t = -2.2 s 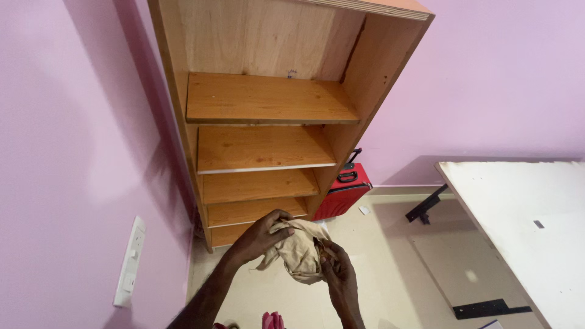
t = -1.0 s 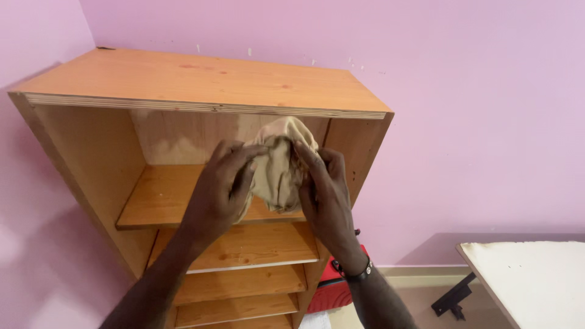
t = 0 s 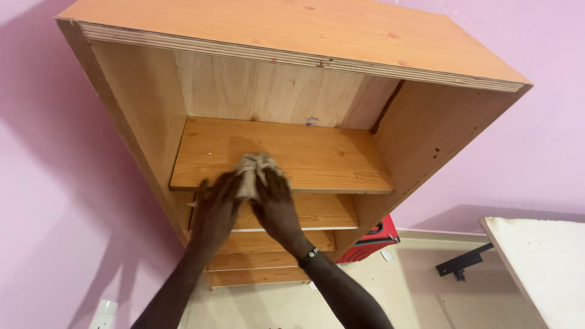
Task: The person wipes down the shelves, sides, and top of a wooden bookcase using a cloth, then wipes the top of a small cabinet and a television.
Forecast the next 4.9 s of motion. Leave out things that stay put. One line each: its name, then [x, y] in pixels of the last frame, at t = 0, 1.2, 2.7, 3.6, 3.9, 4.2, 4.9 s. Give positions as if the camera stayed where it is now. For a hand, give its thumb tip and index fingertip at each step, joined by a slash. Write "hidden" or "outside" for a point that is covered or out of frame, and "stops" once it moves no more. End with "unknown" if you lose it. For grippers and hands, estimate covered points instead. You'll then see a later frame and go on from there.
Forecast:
beige cloth: [253, 172] [337, 166] [103, 15] [523, 84] [443, 153] [402, 205] [367, 237]
left hand: [243, 199]/[239, 175] [329, 182]/[325, 168] [127, 70]/[83, 15] [488, 107]/[519, 87] [433, 175]/[447, 162] [393, 216]/[400, 205] [358, 243]/[367, 236]
right hand: [251, 201]/[258, 174] [337, 187]/[344, 168] [145, 69]/[113, 18] [503, 113]/[542, 81] [428, 178]/[448, 156] [392, 218]/[406, 197] [362, 245]/[372, 233]

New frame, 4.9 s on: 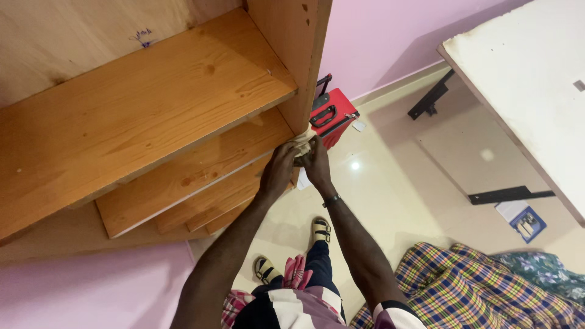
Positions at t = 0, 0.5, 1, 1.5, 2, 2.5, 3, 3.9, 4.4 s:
beige cloth: [303, 144] [290, 145] [194, 181] [157, 205] [258, 147] [149, 216] outside [75, 260] outside
left hand: [293, 158]/[299, 145] [268, 165]/[277, 149] [182, 214]/[185, 195] [165, 232]/[152, 213] [253, 172]/[249, 156] [152, 239]/[144, 226] outside [87, 260]/[80, 250] outside
right hand: [303, 153]/[309, 135] [286, 156]/[295, 142] [201, 201]/[199, 180] [172, 220]/[157, 203] [267, 161]/[263, 143] [167, 219]/[149, 207] [36, 282]/[7, 263] [86, 276]/[68, 264] outside

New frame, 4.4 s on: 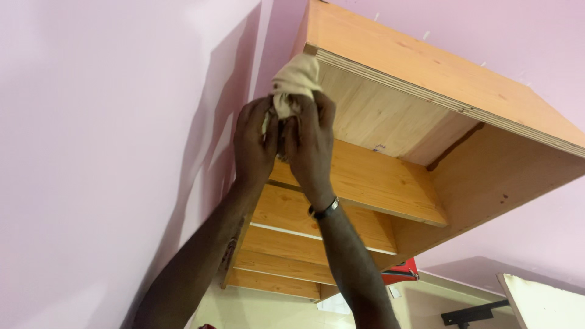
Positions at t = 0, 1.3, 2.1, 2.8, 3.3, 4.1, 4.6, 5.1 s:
beige cloth: [294, 87] [544, 135] [541, 130] [383, 57] [387, 42] [529, 101] [508, 114] [358, 52]
left hand: [272, 117]/[269, 97] [511, 144]/[548, 116] [550, 126]/[522, 116] [371, 57]/[354, 60] [387, 43]/[370, 43] [540, 100]/[519, 92] [503, 116]/[492, 98] [352, 55]/[347, 48]
right hand: [294, 119]/[298, 96] [541, 145]/[584, 109] [556, 121]/[543, 116] [386, 55]/[384, 59] [386, 43]/[379, 39] [537, 101]/[527, 103] [517, 112]/[516, 123] [358, 58]/[362, 67]

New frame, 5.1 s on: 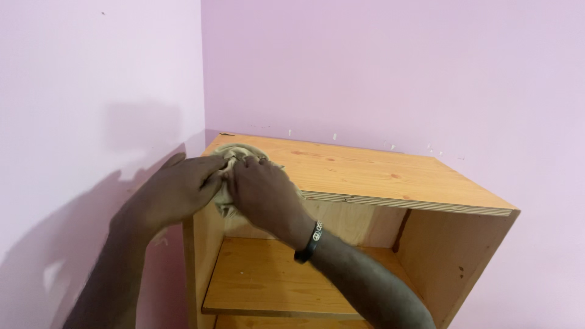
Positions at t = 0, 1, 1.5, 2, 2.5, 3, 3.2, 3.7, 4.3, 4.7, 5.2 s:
beige cloth: [232, 172] [513, 207] [452, 293] [382, 298] [239, 281] [297, 286] [367, 296] [382, 294] [204, 287] [197, 195] [197, 291]
left hand: [221, 177]/[224, 170] [491, 234]/[514, 212] [450, 325]/[461, 299] [364, 323]/[374, 309] [216, 319]/[225, 295] [291, 320]/[293, 296] [353, 323]/[360, 304] [369, 321]/[379, 303] [197, 322]/[199, 297] [179, 245]/[176, 218] [187, 319]/[183, 297]
right hand: [231, 177]/[246, 181] [509, 242]/[520, 217] [451, 325]/[462, 302] outside/[383, 309] [230, 318]/[234, 293] [297, 318]/[302, 298] [377, 323]/[380, 305] [378, 325]/[386, 303] [203, 311]/[208, 288] [191, 234]/[193, 214] [200, 314]/[213, 287]

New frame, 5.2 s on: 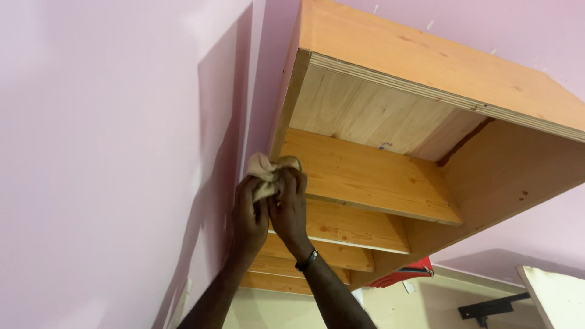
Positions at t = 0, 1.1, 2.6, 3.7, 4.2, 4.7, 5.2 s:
beige cloth: [269, 174] [261, 204] [245, 264] [239, 285] [240, 277] [270, 271] [327, 288]
left hand: [263, 197]/[258, 178] [251, 229]/[245, 211] [241, 280]/[236, 267] [240, 288]/[241, 281] [238, 288]/[235, 276] [259, 281]/[266, 270] [319, 298]/[324, 291]
right hand: [270, 193]/[282, 172] [263, 225]/[261, 209] [245, 279]/[243, 270] [237, 293]/[239, 287] [246, 289]/[245, 284] [277, 281]/[275, 271] [333, 298]/[332, 286]

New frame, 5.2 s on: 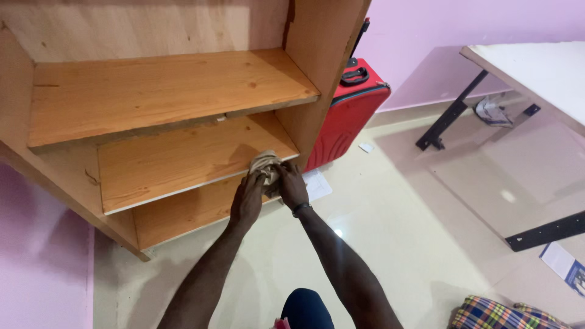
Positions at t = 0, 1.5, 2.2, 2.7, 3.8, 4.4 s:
beige cloth: [265, 170] [284, 148] [287, 86] [159, 115] [288, 163] [284, 198]
left hand: [259, 188]/[263, 174] [272, 166]/[281, 155] [268, 104]/[282, 84] [133, 147]/[144, 118] [276, 182]/[286, 168] [277, 198]/[283, 189]
right hand: [282, 181]/[273, 165] [290, 164]/[289, 150] [295, 109]/[293, 79] [177, 138]/[161, 111] [292, 188]/[296, 169] [292, 205]/[291, 195]

